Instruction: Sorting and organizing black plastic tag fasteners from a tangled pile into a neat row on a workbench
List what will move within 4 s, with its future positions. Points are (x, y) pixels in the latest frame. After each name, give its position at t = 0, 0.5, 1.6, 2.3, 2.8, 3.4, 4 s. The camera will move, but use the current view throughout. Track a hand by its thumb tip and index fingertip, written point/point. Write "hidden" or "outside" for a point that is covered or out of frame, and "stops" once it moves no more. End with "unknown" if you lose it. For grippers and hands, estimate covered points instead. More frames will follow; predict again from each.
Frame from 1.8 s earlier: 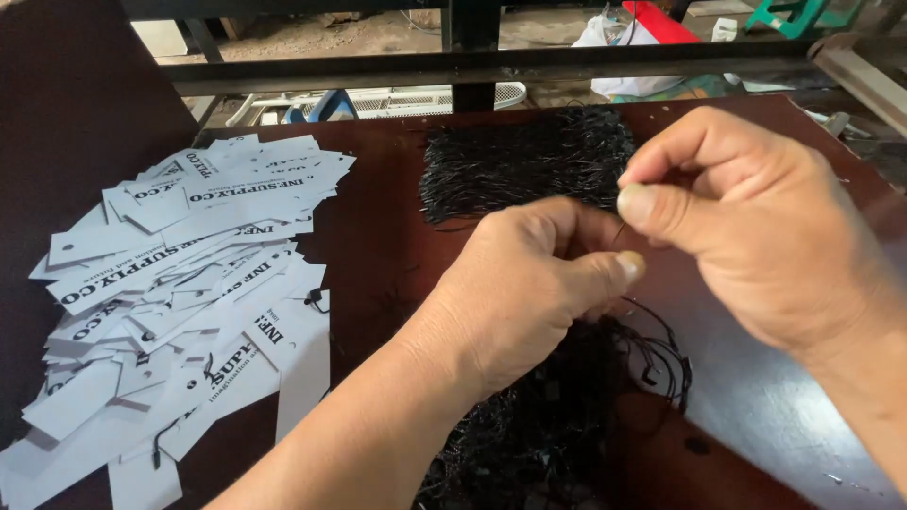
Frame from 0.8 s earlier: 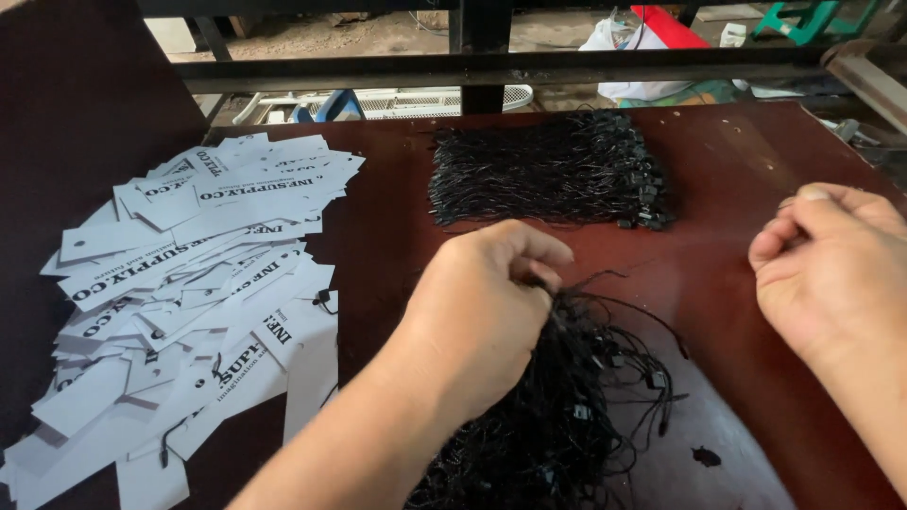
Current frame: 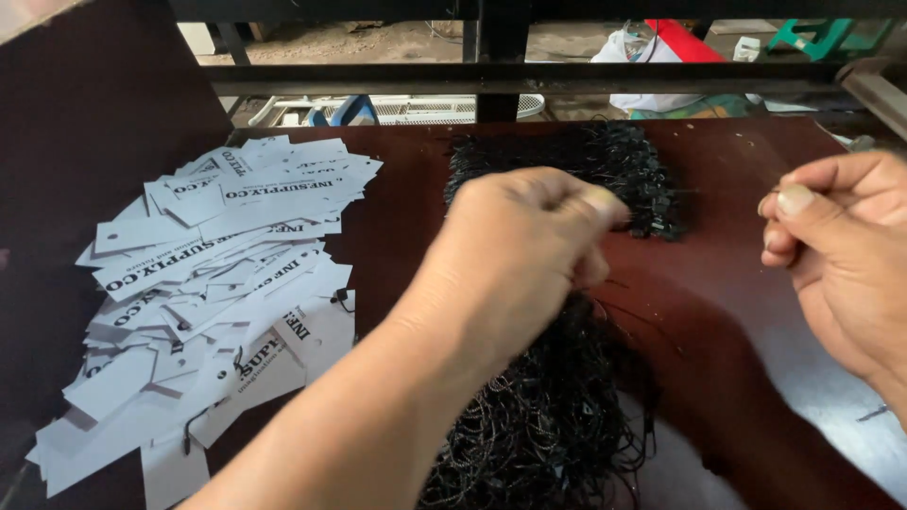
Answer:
black string tag fastener: (694, 193) (586, 198) hidden hidden hidden hidden hidden
black string tag fastener: hidden hidden hidden (610, 330) (630, 306) (646, 251) (648, 255)
left hand: (614, 203)/(621, 231) (469, 185)/(465, 215) (438, 177)/(438, 164) (575, 295)/(532, 298) (533, 288)/(519, 303) (675, 269)/(652, 280) (706, 283)/(672, 288)
right hand: (783, 197)/(806, 183) (710, 196)/(721, 199) (714, 173)/(712, 161) (624, 343)/(630, 342) (661, 324)/(653, 309) (666, 248)/(645, 227) (660, 220)/(647, 230)

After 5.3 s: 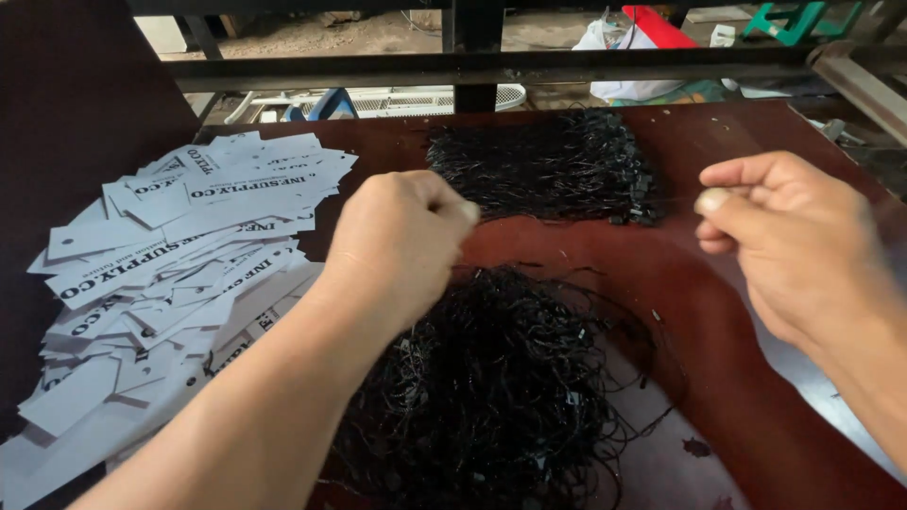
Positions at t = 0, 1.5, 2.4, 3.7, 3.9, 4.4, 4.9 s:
black string tag fastener: hidden hidden hidden (604, 358) (599, 341) (611, 327) (646, 343)
left hand: (464, 206)/(466, 240) (427, 171)/(435, 173) (513, 291)/(500, 310) (511, 294)/(501, 312) (509, 292)/(497, 312) (510, 292)/(499, 311) (523, 281)/(503, 298)
right hand: (703, 199)/(708, 180) (690, 182)/(689, 168) (619, 388)/(610, 341) (618, 357)/(612, 361) (609, 364)/(593, 327) (616, 344)/(636, 342) (670, 298)/(642, 285)

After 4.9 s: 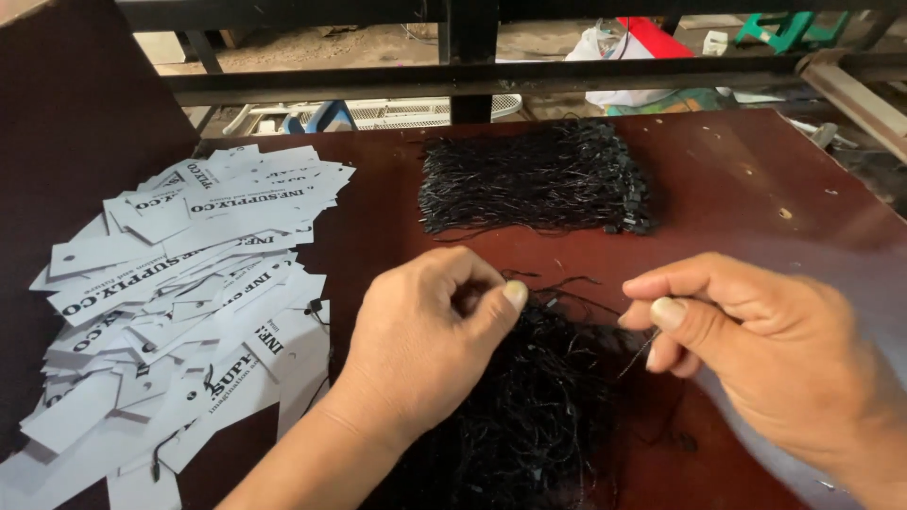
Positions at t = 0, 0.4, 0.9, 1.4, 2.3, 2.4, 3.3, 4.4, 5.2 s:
black string tag fastener: (638, 351) (609, 268) (641, 262) (668, 269) (540, 182) (538, 183) hidden hidden hidden
black string tag fastener: hidden hidden hidden hidden hidden hidden hidden (604, 351) (584, 256)
left hand: (515, 292)/(496, 309) (656, 303)/(628, 296) (671, 308)/(651, 282) (608, 304)/(599, 337) (423, 189)/(424, 206) (413, 189)/(424, 204) (414, 186)/(416, 190) (506, 323)/(485, 339) (574, 277)/(566, 302)
right hand: (660, 307)/(633, 294) (629, 251)/(600, 241) (664, 211)/(650, 224) (742, 224)/(743, 216) (660, 174)/(656, 180) (652, 173)/(648, 178) (657, 167)/(647, 161) (623, 342)/(636, 361) (605, 238)/(595, 228)

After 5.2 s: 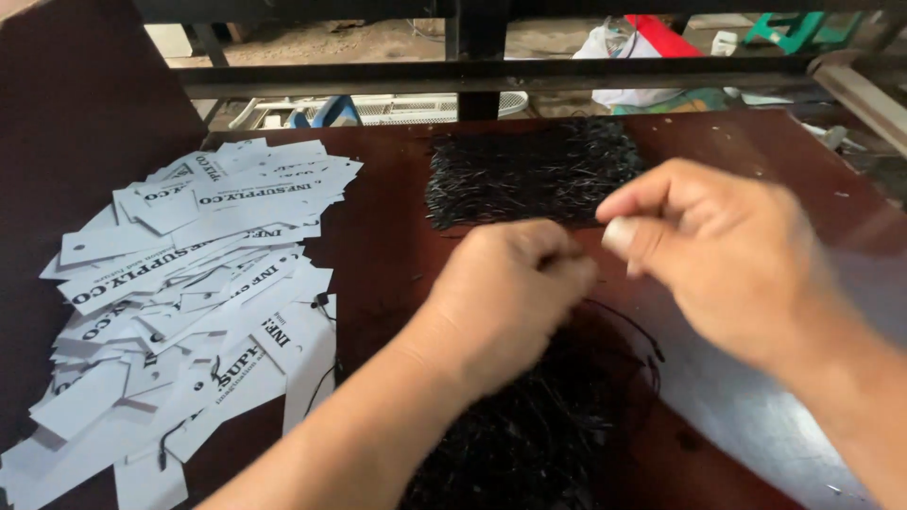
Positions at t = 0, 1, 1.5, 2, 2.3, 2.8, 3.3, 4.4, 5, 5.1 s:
black string tag fastener: (595, 249) (551, 178) hidden hidden hidden hidden hidden hidden hidden hidden
black string tag fastener: hidden hidden hidden hidden hidden (615, 364) (626, 350) (662, 337) (623, 302) (649, 264)
left hand: (585, 270)/(577, 294) (432, 183)/(435, 200) (426, 189)/(442, 195) (553, 304)/(525, 324) (528, 311)/(514, 327) (528, 309)/(513, 324) (526, 308)/(513, 324) (536, 306)/(514, 336) (651, 333)/(651, 281) (640, 301)/(630, 329)
right hand: (616, 232)/(607, 222) (661, 171)/(656, 176) (663, 174)/(656, 164) (625, 371)/(631, 377) (613, 410)/(604, 376) (625, 364)/(610, 346) (646, 351)/(653, 345) (697, 306)/(694, 295) (636, 271)/(641, 264) (670, 224)/(672, 210)

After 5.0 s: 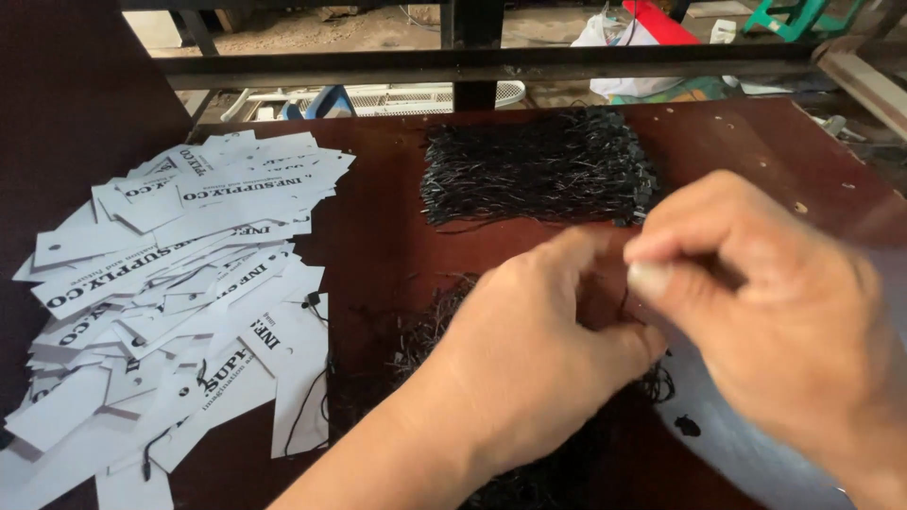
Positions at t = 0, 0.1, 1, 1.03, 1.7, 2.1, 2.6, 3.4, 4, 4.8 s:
black string tag fastener: (624, 297) (652, 257) (548, 163) (546, 163) hidden hidden hidden hidden hidden hidden
black string tag fastener: hidden hidden hidden hidden hidden (582, 333) (587, 331) (619, 293) (592, 256) (600, 236)
left hand: (654, 332)/(654, 275) (642, 298)/(632, 328) (418, 168)/(430, 184) (417, 169)/(428, 184) (408, 169)/(416, 171) (515, 268)/(498, 292) (495, 273)/(490, 294) (490, 272)/(488, 295) (624, 280)/(613, 270) (484, 264)/(472, 214)
right hand: (638, 265)/(643, 257) (673, 214)/(675, 199) (669, 158)/(664, 162) (666, 158)/(661, 163) (683, 159)/(677, 146) (591, 336)/(590, 328) (596, 332)/(602, 336) (649, 286)/(634, 264) (609, 232)/(601, 236) (703, 206)/(674, 185)

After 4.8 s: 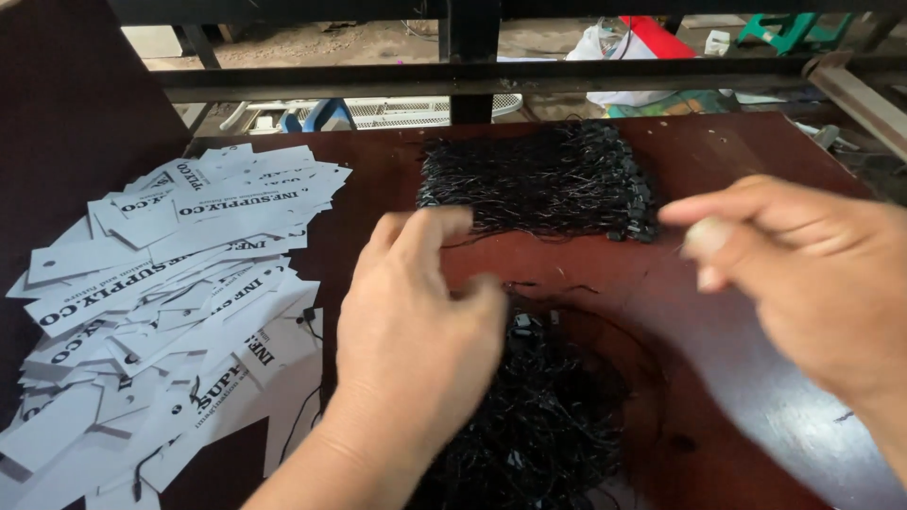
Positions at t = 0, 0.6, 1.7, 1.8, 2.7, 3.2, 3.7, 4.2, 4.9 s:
black string tag fastener: (595, 255) (600, 213) (544, 187) (545, 185) hidden hidden hidden hidden hidden
black string tag fastener: hidden hidden hidden hidden (607, 341) (609, 309) (646, 246) (572, 249) (538, 175)
left hand: (480, 284)/(469, 233) (468, 217)/(486, 243) (419, 201)/(442, 206) (429, 194)/(435, 196) (530, 302)/(507, 323) (538, 267)/(515, 279) (574, 282)/(569, 320) (438, 247)/(438, 278) (422, 185)/(428, 204)
right hand: (696, 227)/(668, 205) (715, 203)/(710, 194) (645, 177)/(641, 177) (649, 173)/(645, 173) (627, 345)/(632, 350) (650, 299)/(625, 287) (740, 209)/(742, 187) (695, 241)/(698, 231) (648, 162)/(643, 161)

